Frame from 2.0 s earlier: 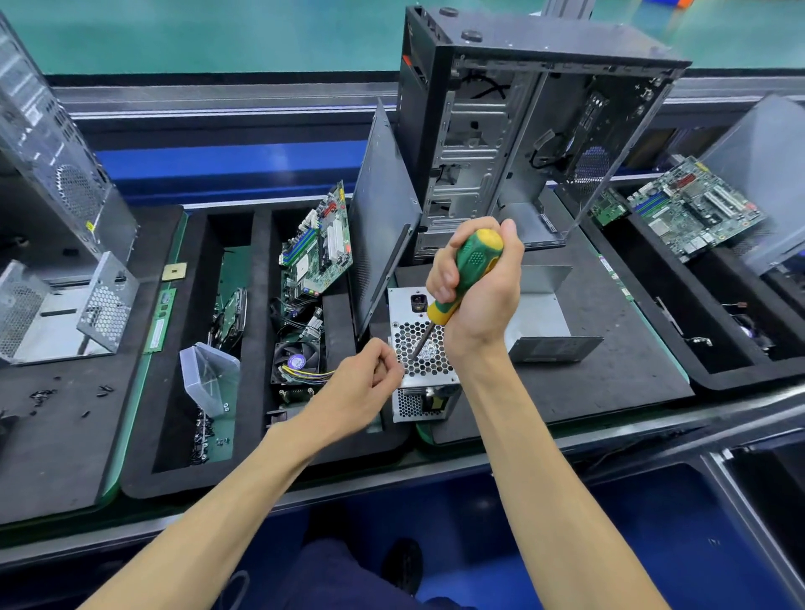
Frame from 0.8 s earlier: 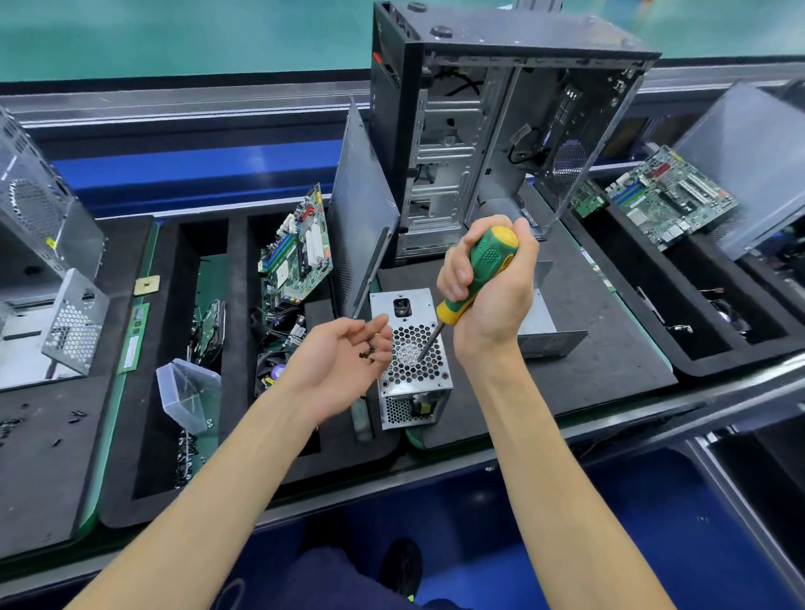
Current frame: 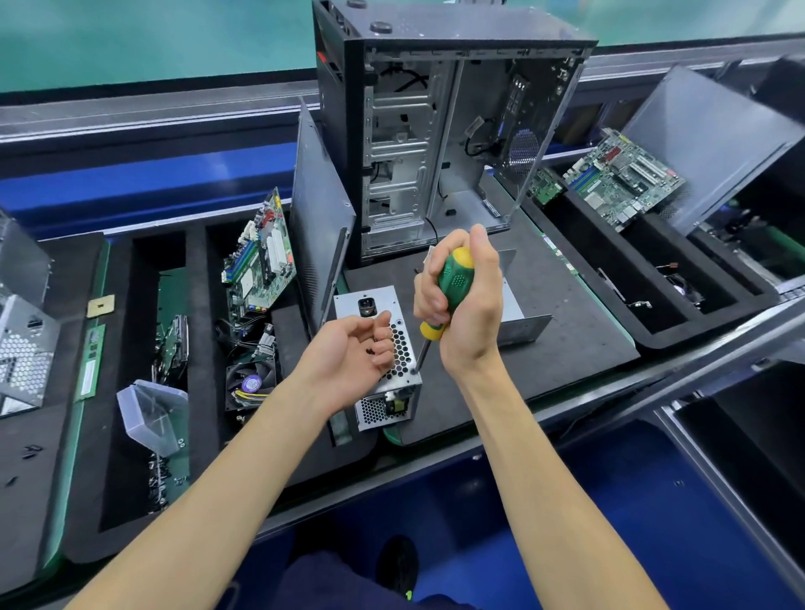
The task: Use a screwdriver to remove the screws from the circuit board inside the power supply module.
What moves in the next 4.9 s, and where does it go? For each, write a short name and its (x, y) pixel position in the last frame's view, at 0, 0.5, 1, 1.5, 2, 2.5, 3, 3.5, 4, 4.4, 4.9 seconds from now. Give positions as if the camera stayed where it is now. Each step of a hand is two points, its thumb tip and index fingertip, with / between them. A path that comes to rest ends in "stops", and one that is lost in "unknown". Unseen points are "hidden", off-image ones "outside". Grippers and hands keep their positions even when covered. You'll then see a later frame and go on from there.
green and yellow screwdriver: (443, 306) (437, 309) (446, 294) (440, 319) (438, 354) (446, 356) (465, 337) (469, 331) (469, 337) (461, 312) (468, 293)
bunch of small black screws: hidden hidden hidden hidden hidden (365, 316) (394, 282) hidden hidden hidden hidden
left hand: (378, 326)/(393, 320) (381, 326)/(394, 321) (346, 313)/(323, 335) (346, 313)/(340, 344) (370, 335)/(325, 372) (369, 285)/(378, 288) (405, 269)/(419, 266) (430, 285)/(432, 297) (420, 301)/(425, 306) stops
right hand: (468, 229)/(433, 271) (455, 231)/(425, 272) (472, 213)/(437, 260) (390, 266)/(415, 296) (382, 317)/(420, 341) (400, 306)/(420, 332) (427, 283)/(435, 303) (433, 281)/(454, 302) (435, 288)/(451, 309) (445, 265)/(455, 291) (466, 249)/(465, 277)

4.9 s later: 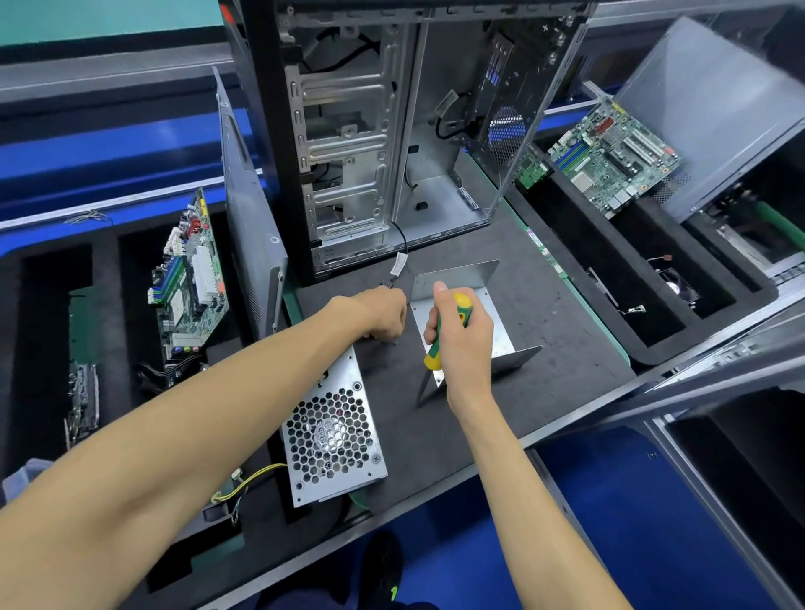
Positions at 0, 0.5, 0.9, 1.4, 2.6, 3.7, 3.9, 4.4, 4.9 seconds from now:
green and yellow screwdriver: (443, 340) (445, 347) (442, 350) (407, 386) (394, 438) (398, 461) (390, 465) (372, 463) (365, 473)
left hand: (385, 334)/(392, 338) (375, 306)/(395, 324) (362, 293)/(396, 309) (320, 335)/(355, 320) (343, 425)/(380, 408) (346, 427)/(382, 406) (346, 428)/(384, 402) (346, 423)/(371, 422) (332, 440)/(364, 413)
right hand: (438, 284)/(439, 316) (446, 284)/(446, 317) (454, 270)/(449, 317) (419, 291)/(413, 340) (400, 341)/(403, 391) (406, 369)/(407, 424) (389, 376)/(397, 427) (353, 381)/(344, 394) (389, 370)/(331, 433)

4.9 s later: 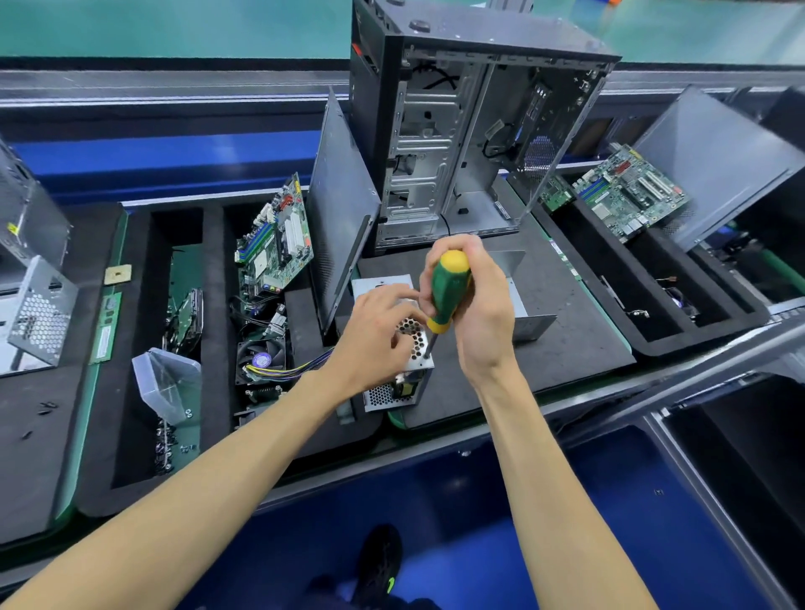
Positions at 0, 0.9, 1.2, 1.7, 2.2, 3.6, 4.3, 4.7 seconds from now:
left hand: (395, 338)/(419, 324) (434, 342)/(429, 337) (431, 338)/(421, 339) (432, 346)/(428, 344) (433, 345)/(417, 351) (436, 366)/(427, 333) (434, 366)/(422, 340) (434, 366)/(421, 339)
right hand: (465, 238)/(428, 269) (463, 221)/(437, 277) (439, 229)/(456, 242) (469, 236)/(440, 240) (463, 252)/(432, 252) (443, 233)/(424, 244) (477, 232)/(446, 236) (473, 227)/(438, 231)

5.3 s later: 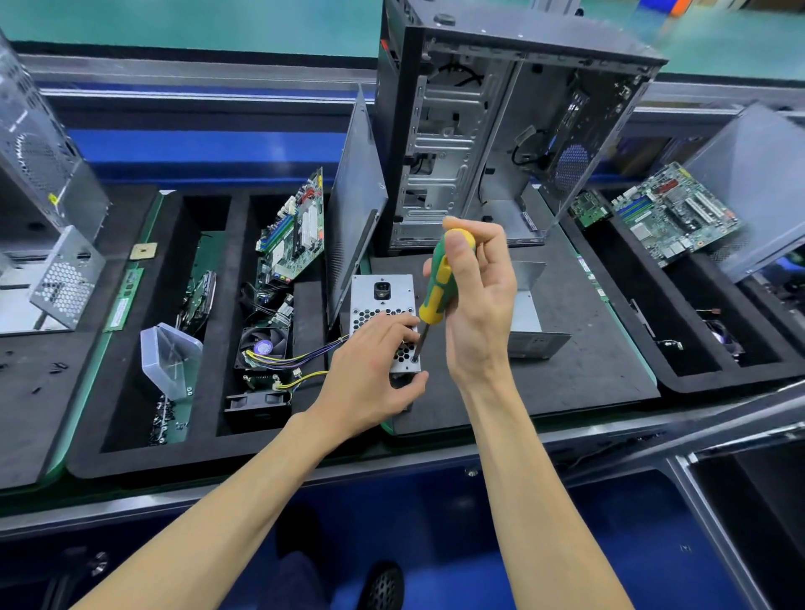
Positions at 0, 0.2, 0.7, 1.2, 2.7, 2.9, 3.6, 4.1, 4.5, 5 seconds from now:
green and yellow screwdriver: (438, 292) (438, 292) (436, 289) (450, 292) (438, 295) (435, 291) (531, 266) (469, 325) (472, 318) (430, 316)
left hand: (424, 371)/(414, 342) (424, 370)/(414, 343) (410, 364)/(413, 349) (415, 359)/(411, 354) (412, 363)/(414, 352) (409, 361)/(412, 352) (407, 308)/(412, 307) (439, 256)/(447, 256) (426, 260)/(442, 255) (390, 276)/(412, 277)
right hand: (452, 230)/(446, 226) (475, 228)/(445, 215) (469, 237)/(435, 232) (486, 233)/(453, 229) (465, 226)/(455, 235) (465, 225)/(433, 229) (615, 184)/(544, 219) (438, 266)/(434, 278) (444, 267)/(450, 276) (416, 306)/(424, 310)

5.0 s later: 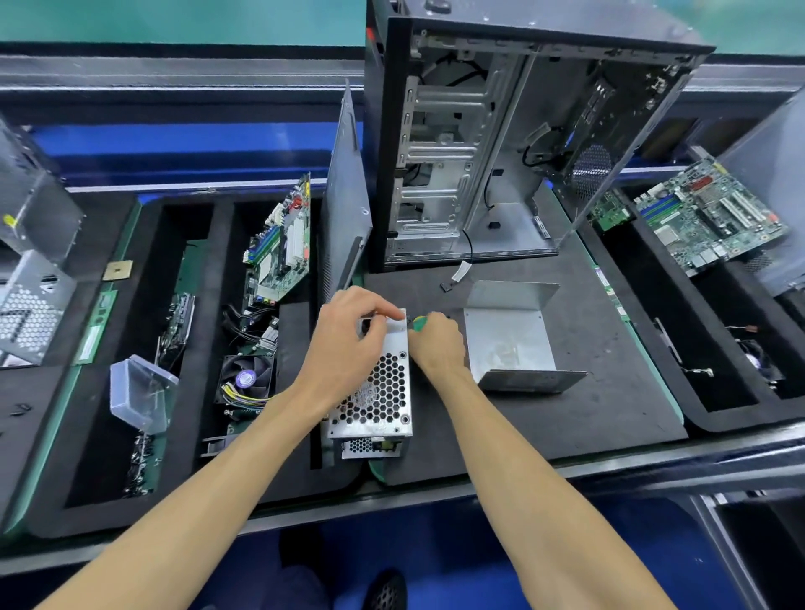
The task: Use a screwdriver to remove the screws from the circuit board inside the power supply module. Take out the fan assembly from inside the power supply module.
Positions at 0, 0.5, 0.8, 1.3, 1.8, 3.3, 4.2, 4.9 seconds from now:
green and yellow screwdriver: (429, 342) (446, 331) (409, 355) (459, 370) (475, 409) (460, 446) (436, 358) (437, 366)
metal power supply module: (371, 384) (371, 384) (373, 382) (413, 383) (387, 386) (366, 425) (364, 424) (364, 417)
small black cooling fan: hidden hidden hidden hidden (423, 385) (382, 395) (375, 319) (418, 304)
left hand: (377, 316)/(402, 317) (331, 309)/(328, 310) (327, 344)/(346, 347) (346, 346)/(358, 333) (344, 389)/(331, 384) (400, 414)/(392, 344) (353, 325)/(367, 326) (425, 397)/(402, 407)
right hand: (412, 331)/(422, 334) (419, 302)/(429, 314) (347, 345)/(397, 315) (401, 354)/(450, 323) (421, 356)/(444, 327) (419, 377)/(417, 383) (406, 341)/(407, 356) (415, 331)/(425, 349)

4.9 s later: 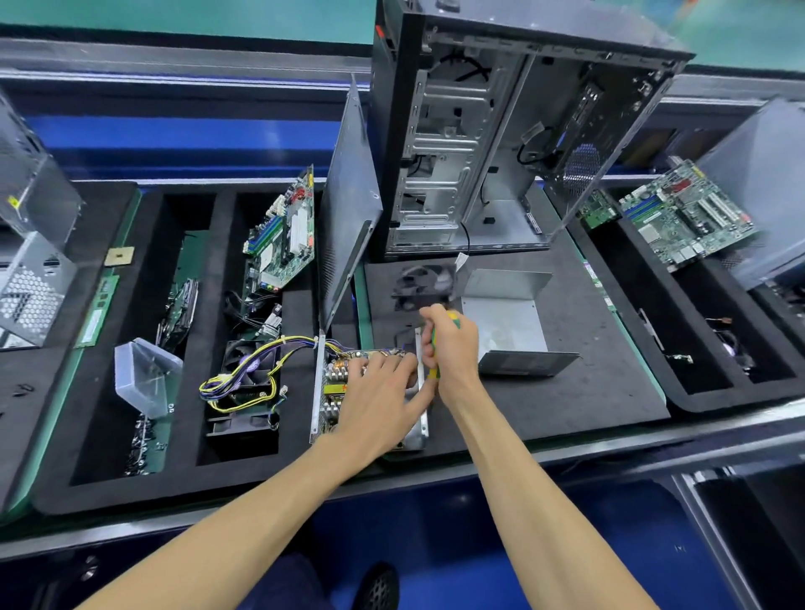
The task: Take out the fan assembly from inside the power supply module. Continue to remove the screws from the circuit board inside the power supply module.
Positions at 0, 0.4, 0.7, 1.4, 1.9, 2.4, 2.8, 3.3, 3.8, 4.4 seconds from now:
green and yellow screwdriver: (440, 346) (474, 303) (531, 322) (552, 296) (501, 298) (425, 323) (413, 335) (411, 334) (401, 332) hidden
small black cooling fan: (424, 285) (452, 233) (485, 287) (509, 327) (493, 334) stops
left hand: (429, 376)/(406, 386) (427, 378)/(405, 385) (430, 376)/(403, 390) (437, 372)/(408, 386) (389, 358)/(392, 337) (399, 343)/(398, 327) (397, 343)/(402, 334) (397, 343)/(403, 336) (391, 343)/(396, 339) (391, 346)/(389, 346)
right hand: (419, 313)/(430, 329) (457, 229)/(461, 262) (496, 279)/(494, 298) (522, 264)/(541, 288) (474, 235)/(488, 276) (436, 261)/(421, 295) (420, 287)/(413, 313) (413, 286)/(407, 314) (385, 296)/(384, 321) (394, 315)/(406, 318)

